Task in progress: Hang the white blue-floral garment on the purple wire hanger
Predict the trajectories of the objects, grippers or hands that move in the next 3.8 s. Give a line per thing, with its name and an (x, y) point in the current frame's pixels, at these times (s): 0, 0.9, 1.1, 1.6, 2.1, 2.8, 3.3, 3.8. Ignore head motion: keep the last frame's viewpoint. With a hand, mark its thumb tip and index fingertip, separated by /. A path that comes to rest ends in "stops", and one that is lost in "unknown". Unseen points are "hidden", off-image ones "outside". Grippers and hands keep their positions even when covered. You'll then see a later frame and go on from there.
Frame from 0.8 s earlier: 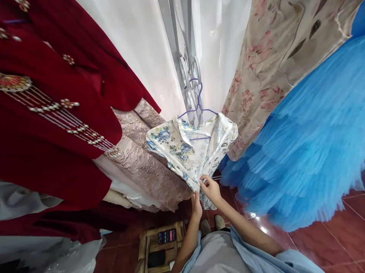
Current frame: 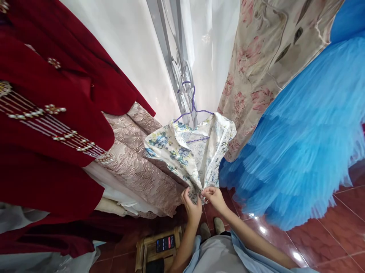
white blue-floral garment: (192, 155) (197, 156) (203, 159) (193, 148) (200, 152) (217, 191) (218, 186) (236, 174)
purple wire hanger: (193, 121) (193, 121) (193, 121) (193, 121) (193, 121) (193, 121) (193, 121) (213, 122)
left hand: (195, 195)/(188, 189) (200, 177)/(197, 173) (187, 143)/(188, 134) (154, 110)/(155, 110) unknown
right hand: (200, 192)/(203, 195) (192, 122)/(194, 126) (195, 125)/(198, 129) (195, 161)/(199, 165) (183, 172)/(184, 156) (217, 171)/(218, 174) (251, 144)/(256, 149) (267, 147)/(266, 153)

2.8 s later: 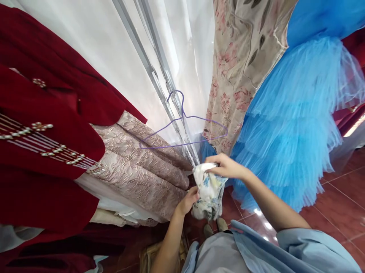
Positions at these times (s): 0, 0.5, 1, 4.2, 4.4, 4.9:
white blue-floral garment: (208, 190) (207, 185) (222, 172) (190, 156) (190, 156) (188, 160)
purple wire hanger: (183, 128) (183, 128) (194, 126) (181, 124) stops
left hand: (202, 196)/(205, 187) (160, 177)/(162, 180) (179, 162)/(179, 166) (205, 193)/(205, 190) (206, 196)/(204, 190) (205, 203)/(203, 196)
right hand: (205, 171)/(206, 174) (235, 142)/(240, 146) (251, 143)/(252, 149) (198, 184)/(201, 188) (200, 183)/(202, 187) (209, 188)/(211, 190)

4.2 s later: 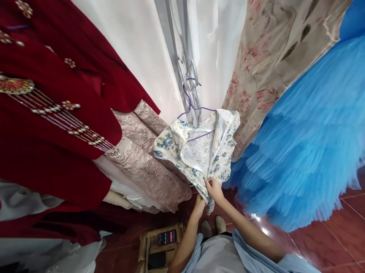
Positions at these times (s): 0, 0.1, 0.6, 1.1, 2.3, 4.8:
white blue-floral garment: (198, 152) (199, 151) (197, 155) (195, 154) (201, 150) (205, 146)
purple wire hanger: (194, 119) (194, 119) (194, 119) (194, 119) (194, 119) (177, 112)
left hand: (211, 190)/(210, 187) (211, 193)/(210, 187) (210, 200)/(208, 193) (196, 189)/(194, 184) (177, 145)/(179, 147) (173, 140)/(175, 137)
right hand: (205, 180)/(206, 185) (206, 179)/(208, 184) (215, 185)/(217, 187) (202, 94)/(203, 107) (195, 174)/(197, 170) (241, 89)/(242, 109)

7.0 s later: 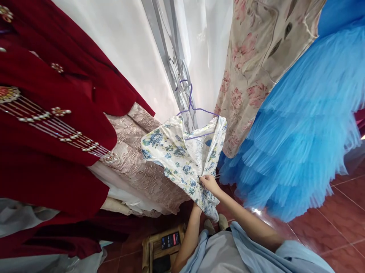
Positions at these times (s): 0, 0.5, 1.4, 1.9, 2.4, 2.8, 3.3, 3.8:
white blue-floral garment: (188, 159) (186, 157) (202, 152) (194, 142) (208, 156) (211, 192) (224, 181) (204, 156)
right hand: (199, 178)/(202, 184) (190, 121)/(190, 126) (193, 122)/(195, 128) (196, 160)/(198, 164) (191, 169)/(191, 161) (203, 189)/(205, 183) (244, 146)/(244, 148) (217, 117)/(218, 116)

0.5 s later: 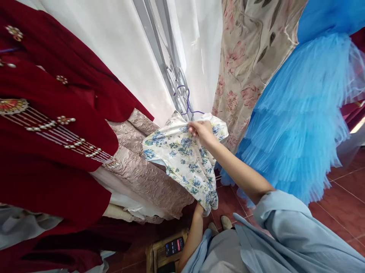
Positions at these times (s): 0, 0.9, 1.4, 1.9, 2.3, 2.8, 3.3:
white blue-floral garment: (187, 158) (202, 152) (194, 143) (208, 157) (213, 190) (224, 179) (204, 156)
right hand: (189, 123)/(190, 128) (191, 123)/(194, 129) (196, 161)/(199, 164) (192, 170)/(191, 162) (205, 188)/(206, 183) (242, 144)/(242, 146) (215, 118)/(215, 117)

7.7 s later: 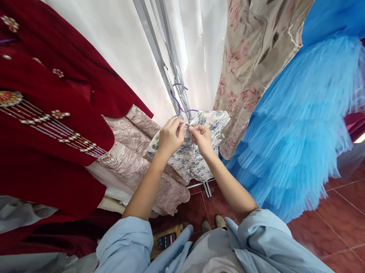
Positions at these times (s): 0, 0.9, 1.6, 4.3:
white blue-floral garment: (193, 152) (196, 157) (214, 170) (189, 154)
left hand: (183, 125)/(184, 128) (163, 150)/(171, 151) (191, 176)/(194, 176) (188, 180)/(196, 178)
right hand: (187, 127)/(192, 134) (181, 171)/(182, 159) (222, 119)/(227, 120) (203, 181)/(206, 179)

